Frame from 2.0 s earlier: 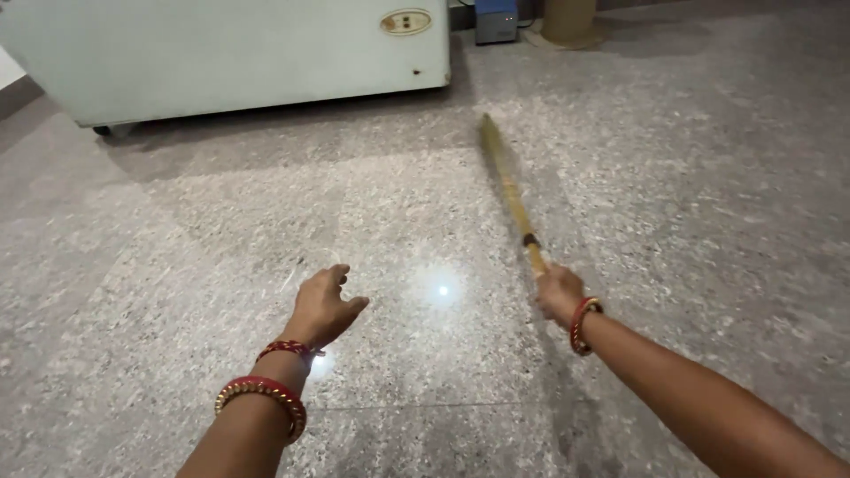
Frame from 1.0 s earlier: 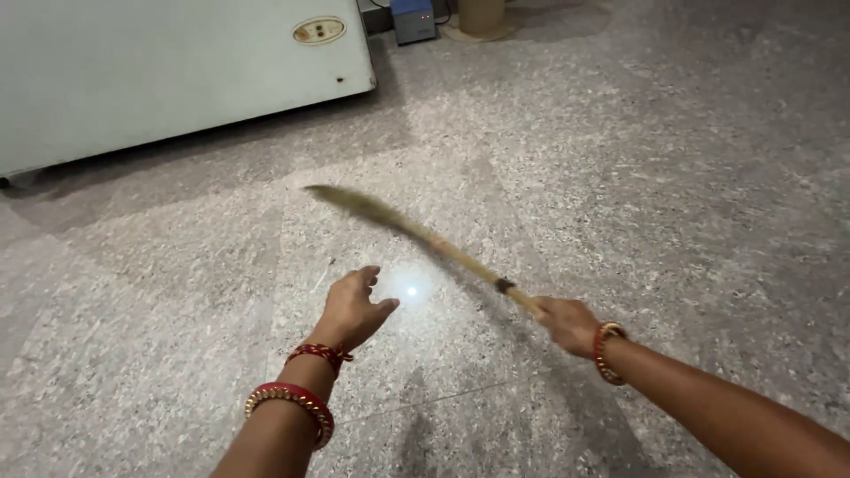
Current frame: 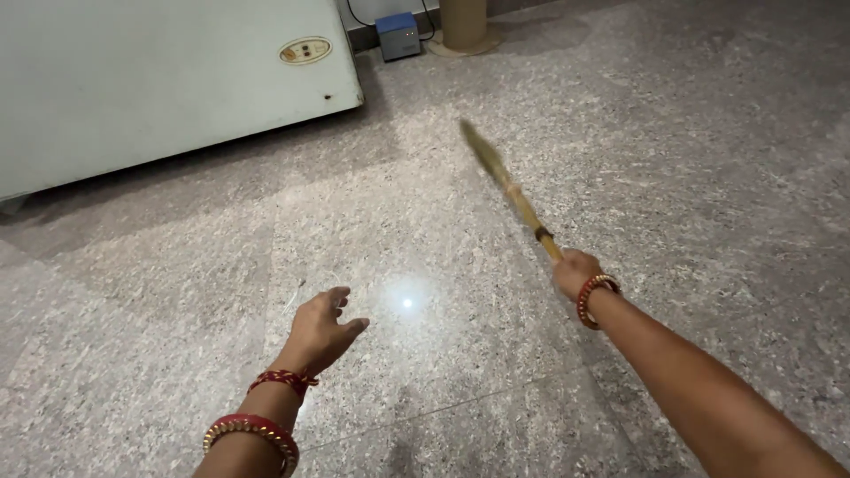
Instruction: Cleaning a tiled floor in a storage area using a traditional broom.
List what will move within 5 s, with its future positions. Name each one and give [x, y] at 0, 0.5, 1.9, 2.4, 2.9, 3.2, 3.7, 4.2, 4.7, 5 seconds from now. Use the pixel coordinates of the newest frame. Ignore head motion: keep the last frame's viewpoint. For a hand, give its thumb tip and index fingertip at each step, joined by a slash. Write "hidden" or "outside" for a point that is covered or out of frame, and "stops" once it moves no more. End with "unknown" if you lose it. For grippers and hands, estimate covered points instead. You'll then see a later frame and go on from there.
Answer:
grass broom: [517, 198] [450, 233] [539, 226] [457, 269] [425, 212] [456, 197] [372, 205] [340, 196] [218, 250] [217, 230]
white plastic tie loop: [309, 288] [320, 279] [353, 213] [343, 205] [365, 209] [375, 205] [363, 207] [341, 222] [215, 248] [124, 298]
left hand: [366, 323]/[345, 291] [377, 315]/[356, 282] [405, 261]/[386, 225] [400, 245]/[381, 214] [407, 233]/[388, 214] [421, 209]/[403, 195] [406, 199]/[389, 191] [365, 209]/[355, 206] [254, 231]/[235, 230] [172, 265]/[148, 269]
right hand: [551, 263]/[550, 272] [531, 290]/[532, 308] [628, 302]/[626, 314] [565, 331]/[564, 340] [507, 278]/[509, 285] [517, 257]/[517, 261] [463, 258]/[465, 257] [423, 241]/[426, 240] [326, 271]/[329, 270] [284, 272]/[290, 274]

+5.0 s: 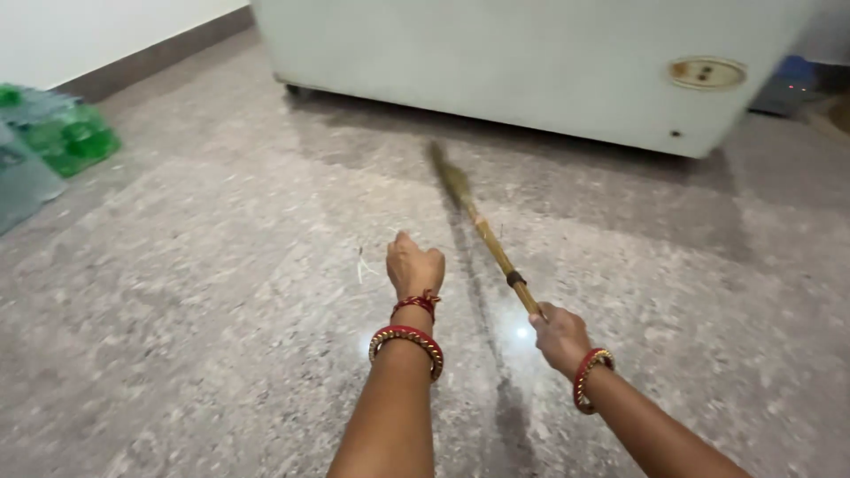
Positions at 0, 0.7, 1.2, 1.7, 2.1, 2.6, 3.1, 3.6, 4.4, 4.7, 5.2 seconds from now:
grass broom: [485, 231] [452, 219] [446, 226] [476, 235] [662, 265] [691, 294] outside [814, 359] outside outside outside
white plastic tie loop: [376, 255] [316, 271] [378, 253] [424, 243] [455, 245] [550, 261] [564, 253] [586, 270] [827, 376] [827, 382] outside
left hand: [433, 248]/[406, 236] [367, 263]/[341, 249] [425, 257]/[400, 237] [471, 256]/[447, 233] [507, 264]/[482, 237] [606, 292]/[581, 257] [624, 293]/[599, 255] [631, 324]/[612, 281] outside/[849, 405] outside/[848, 412] outside
right hand: [531, 321]/[530, 322] [461, 296]/[459, 302] [477, 308]/[475, 310] [509, 321]/[510, 326] [658, 359]/[652, 363] [711, 404]/[701, 408] outside outside outside outside outside

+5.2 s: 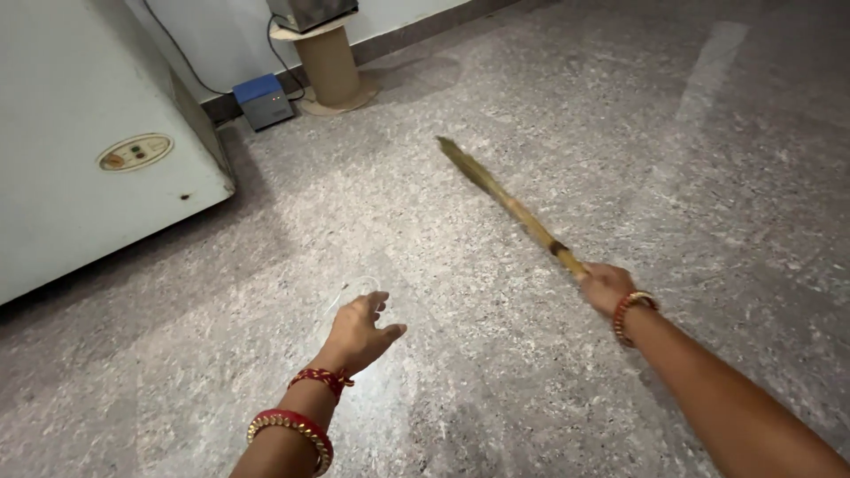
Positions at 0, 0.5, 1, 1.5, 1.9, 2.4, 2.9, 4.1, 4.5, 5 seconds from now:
grass broom: [517, 210] [515, 243] [453, 261] [526, 190] [505, 222] [460, 212] [488, 176] [336, 205] [301, 218] [317, 214]
white plastic tie loop: [353, 292] [354, 288] [366, 263] [380, 223] [392, 199] [384, 214] [398, 195] [326, 203] [279, 220] [276, 227]
left hand: [403, 330]/[384, 296] [405, 326]/[386, 293] [416, 306]/[400, 271] [427, 274]/[410, 238] [430, 249]/[416, 215] [423, 250]/[409, 223] [441, 217]/[425, 197] [366, 199]/[348, 189] [321, 215]/[306, 202] [313, 218]/[296, 213]
right hand: [579, 282]/[575, 287] [607, 316]/[604, 310] [558, 316]/[546, 310] [571, 262]/[568, 262] [572, 283]/[565, 290] [550, 275]/[542, 278] [539, 252]/[535, 257] [419, 248]/[418, 250] [392, 256]/[393, 258] [388, 251]/[389, 256]

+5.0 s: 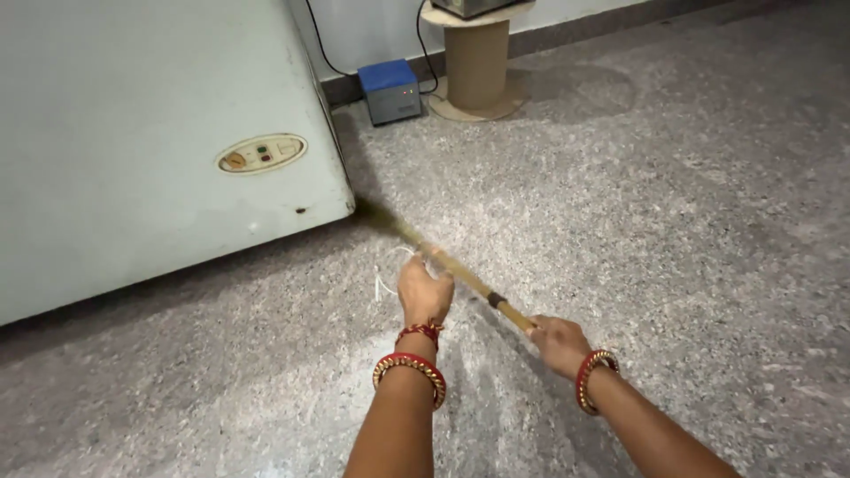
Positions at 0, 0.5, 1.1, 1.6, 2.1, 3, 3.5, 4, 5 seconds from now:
grass broom: [442, 259] [416, 226] [467, 185] [452, 195] [444, 221] [462, 232] [542, 218] [544, 227] [519, 238]
white plastic tie loop: [394, 268] [379, 271] [392, 262] [402, 267] [410, 270] [409, 222] [404, 216] [423, 211] hidden
left hand: [441, 267]/[419, 253] [429, 271]/[401, 256] [437, 262]/[410, 247] [447, 266]/[420, 254] [454, 265]/[428, 253] [459, 225]/[430, 210] [458, 221]/[428, 205] [472, 215]/[443, 200] [503, 160]/[486, 162]
right hand: [526, 331]/[521, 332] [471, 301]/[469, 293] [473, 253]/[473, 262] [480, 263]/[472, 262] [493, 299]/[488, 304] [507, 316]/[504, 319] [553, 304]/[548, 312] [578, 314]/[573, 321] [563, 336]/[562, 329]

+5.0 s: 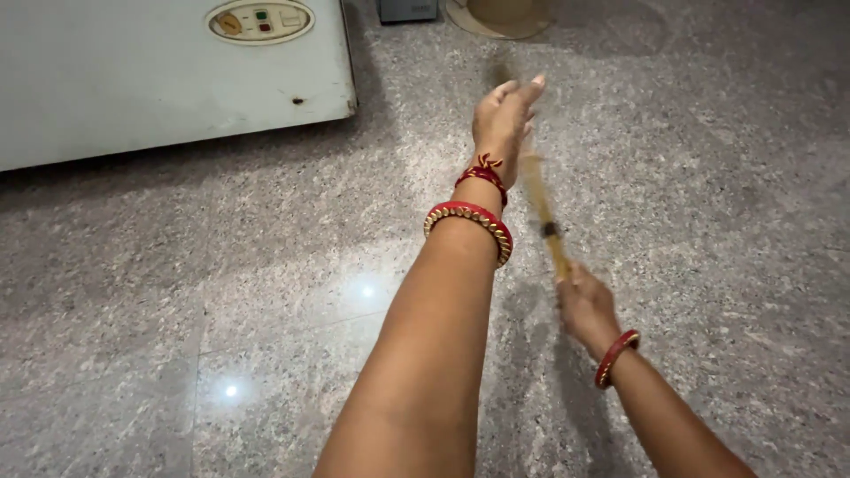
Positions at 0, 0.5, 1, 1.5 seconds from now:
grass broom: [534, 173] [676, 203] [600, 202] [615, 157]
left hand: [541, 81]/[517, 83] [531, 109]/[511, 108] [586, 125]/[561, 122] [620, 117]/[588, 113]
right hand: [560, 275]/[559, 269] [666, 297]/[661, 306] [628, 311]/[619, 318] [698, 244]/[688, 252]

